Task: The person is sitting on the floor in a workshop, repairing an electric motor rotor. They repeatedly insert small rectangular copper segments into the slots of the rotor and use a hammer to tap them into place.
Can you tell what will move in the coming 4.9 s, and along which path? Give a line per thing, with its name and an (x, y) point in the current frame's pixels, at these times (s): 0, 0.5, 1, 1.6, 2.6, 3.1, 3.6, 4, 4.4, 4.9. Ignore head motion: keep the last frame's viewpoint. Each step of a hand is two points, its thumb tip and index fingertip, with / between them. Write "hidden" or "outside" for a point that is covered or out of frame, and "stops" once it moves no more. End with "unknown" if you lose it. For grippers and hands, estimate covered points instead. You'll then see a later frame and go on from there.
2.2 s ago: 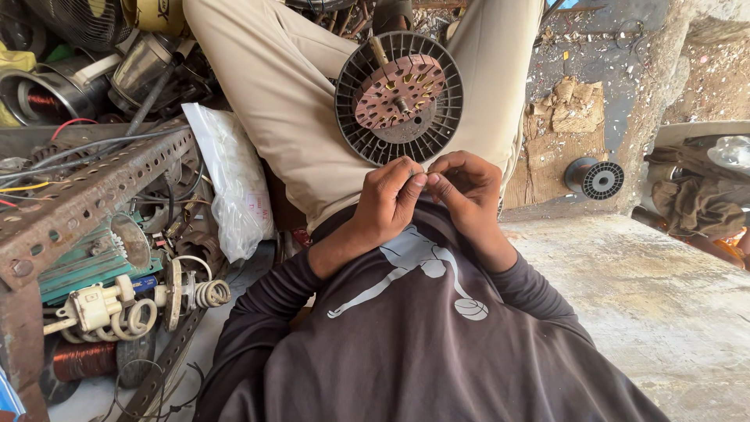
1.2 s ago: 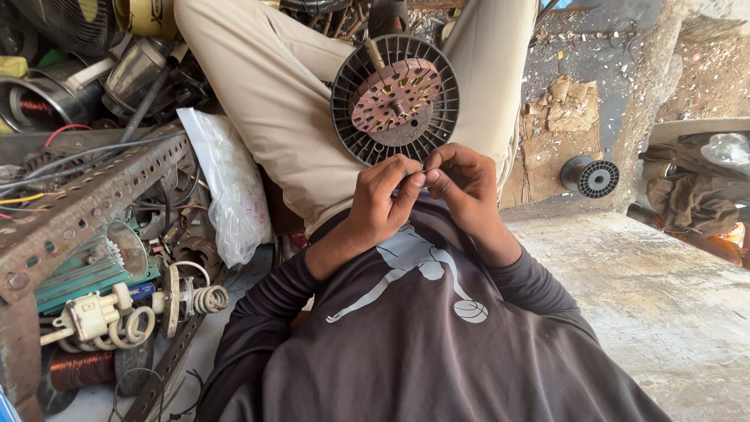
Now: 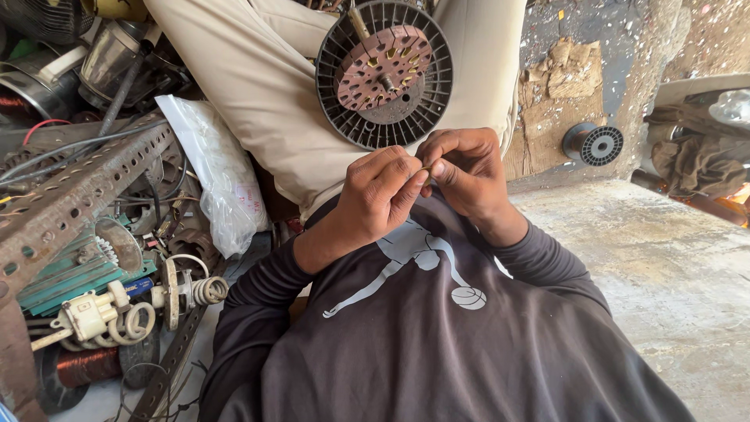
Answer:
small yellowish rectangular segment: (427, 169) (430, 174) (431, 165) (426, 166) (435, 170) (431, 166) (427, 153) (428, 161) (428, 163) (427, 157)
right hand: (436, 166)/(430, 166) (438, 173)/(434, 173) (443, 163)/(434, 161) (435, 161)/(431, 162) (443, 166)/(439, 163) (436, 166)/(434, 163) (441, 144)/(443, 145) (437, 159)/(430, 155) (435, 163)/(432, 159) (433, 153)/(429, 161)

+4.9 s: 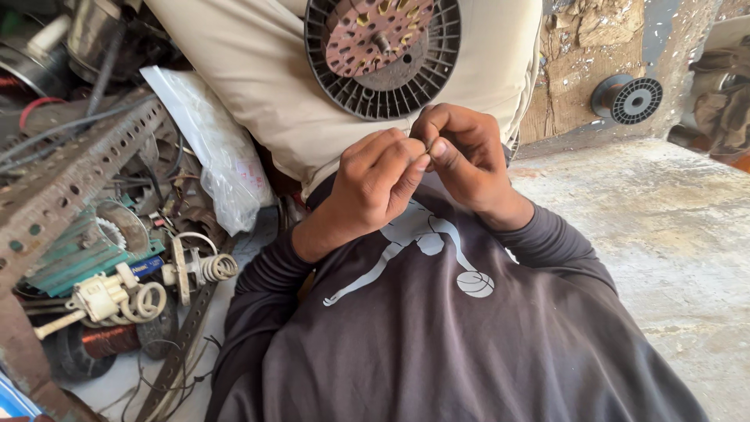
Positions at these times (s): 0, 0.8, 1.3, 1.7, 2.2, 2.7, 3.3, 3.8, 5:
small yellowish rectangular segment: (428, 151) (434, 143) (432, 139) (431, 134) (421, 125) (424, 124) (419, 122) (421, 138) (433, 156)
left hand: (426, 154)/(417, 152) (431, 143)/(426, 143) (429, 138)/(423, 141) (428, 135)/(421, 136) (415, 117)/(412, 125) (409, 118)/(406, 120) (414, 126)/(411, 128) (415, 130)/(416, 137) (434, 151)/(432, 153)
right hand: (433, 146)/(431, 155) (442, 149)/(434, 146) (445, 140)/(436, 139) (436, 137)/(429, 138) (425, 124)/(432, 123) (420, 130)/(423, 126) (420, 127)/(424, 118) (438, 131)/(429, 126) (449, 147)/(440, 145)

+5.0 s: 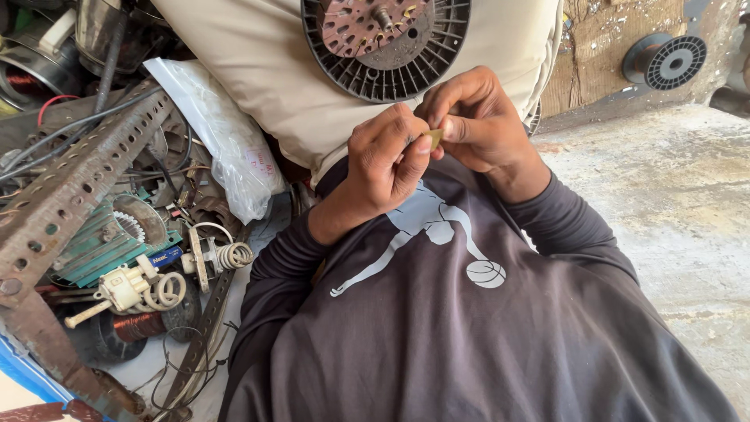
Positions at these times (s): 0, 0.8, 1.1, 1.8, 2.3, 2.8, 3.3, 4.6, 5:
small yellowish rectangular segment: (432, 138) (440, 132) (426, 126) (430, 123) (421, 109) (426, 118) (403, 113) (415, 116) (402, 120)
left hand: (432, 133)/(431, 135) (438, 135)/(430, 133) (424, 125)/(419, 130) (425, 119)/(419, 119) (417, 109)/(416, 111) (420, 117)/(415, 124) (401, 115)/(398, 111) (397, 122)/(387, 123) (394, 125)/(382, 133)
right hand: (449, 128)/(441, 126) (443, 135)/(442, 133) (438, 130)/(434, 132) (433, 127)/(431, 126) (427, 121)/(429, 120) (425, 119)/(430, 124) (416, 124)/(417, 120) (435, 109)/(432, 109) (426, 111)/(426, 115)

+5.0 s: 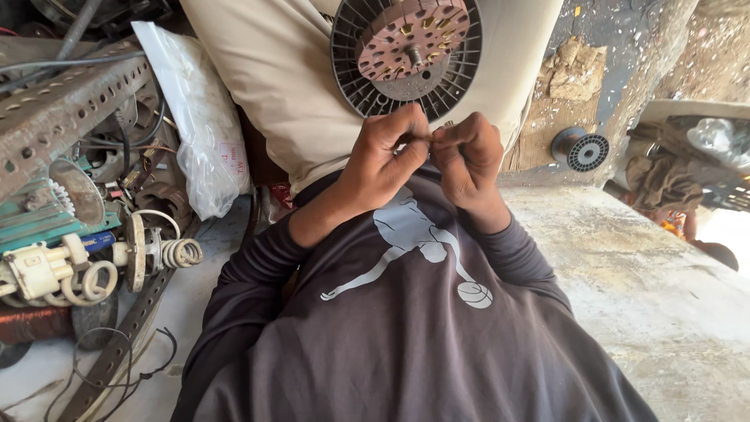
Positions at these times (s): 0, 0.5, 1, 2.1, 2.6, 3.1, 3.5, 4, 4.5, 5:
slotted motor rotor with shaft: (412, 41) (412, 41) (430, 75) (454, 76) (474, 108) (483, 138) (473, 137) (471, 146) (465, 133) (459, 125)
small yellowish rectangular segment: (430, 138) (432, 139) (432, 112) hidden hidden hidden hidden hidden hidden hidden
left hand: (428, 141)/(417, 145) (426, 138)/(418, 134) (391, 86)/(374, 62) (423, 78)/(416, 27) (427, 89)/(412, 49) (423, 110)/(420, 85) (421, 114)/(413, 89) (427, 123)/(412, 58) (432, 117)/(406, 53) (430, 117)/(410, 47)
right hand: (447, 137)/(446, 140) (437, 140)/(442, 142) (429, 117)/(443, 104) (442, 72)/(447, 67) (442, 75)/(467, 36) (430, 100)/(478, 61) (435, 110)/(474, 67) (449, 101)/(470, 52) (452, 105)/(481, 63) (450, 106)/(475, 60)

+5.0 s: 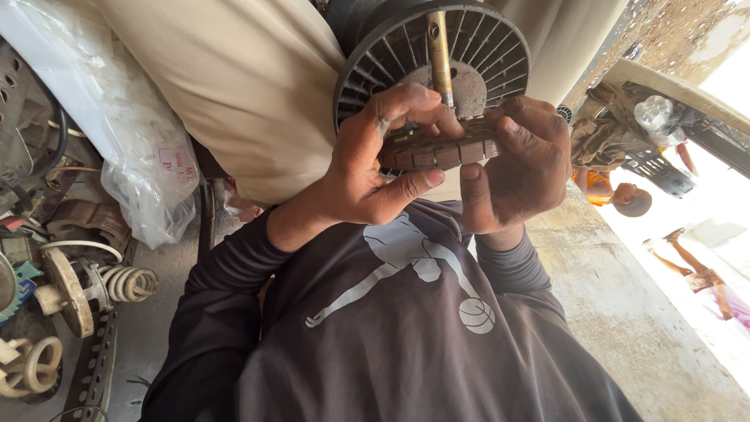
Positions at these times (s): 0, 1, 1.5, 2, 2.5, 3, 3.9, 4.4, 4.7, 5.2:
slotted motor rotor with shaft: (448, 144) (472, 171) (463, 114) (445, 96) (438, 104) (437, 102) (463, 125) (465, 135) stops
left hand: (444, 174)/(431, 98) (430, 191)/(441, 100) (438, 152)/(432, 68) (437, 145)/(427, 79) (421, 141)/(408, 68) (399, 88)/(402, 42) (506, 124)/(506, 87) (381, 70)/(376, 59) (385, 80)/(379, 72) (478, 258)/(466, 248)
right hand: (468, 162)/(506, 117) (476, 188)/(515, 162) (443, 160)/(467, 132) (439, 139)/(453, 119) (458, 117)/(496, 103) (513, 122)/(513, 104) outside unknown

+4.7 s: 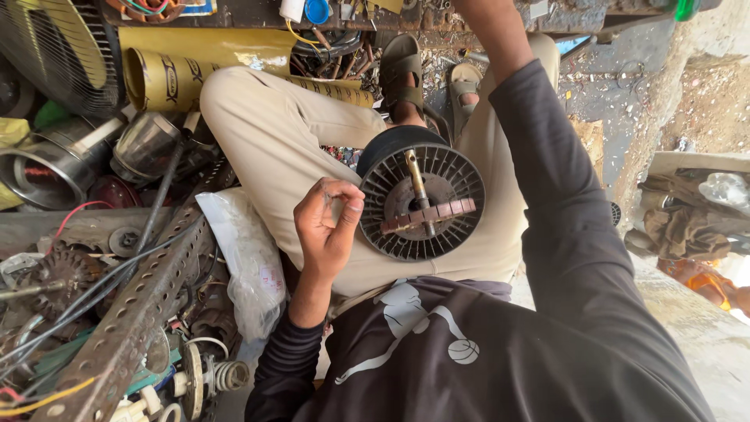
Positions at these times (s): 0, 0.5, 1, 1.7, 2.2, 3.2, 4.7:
small yellowish rectangular segment: hidden (449, 296) (443, 297) (455, 305) (452, 303) (438, 317) (452, 292)
left hand: (358, 198)/(354, 194) (445, 309)/(435, 302) (440, 304)/(435, 306) (456, 306)/(450, 301) (452, 306)/(448, 304) (444, 324)/(433, 318) (449, 307)/(444, 293)

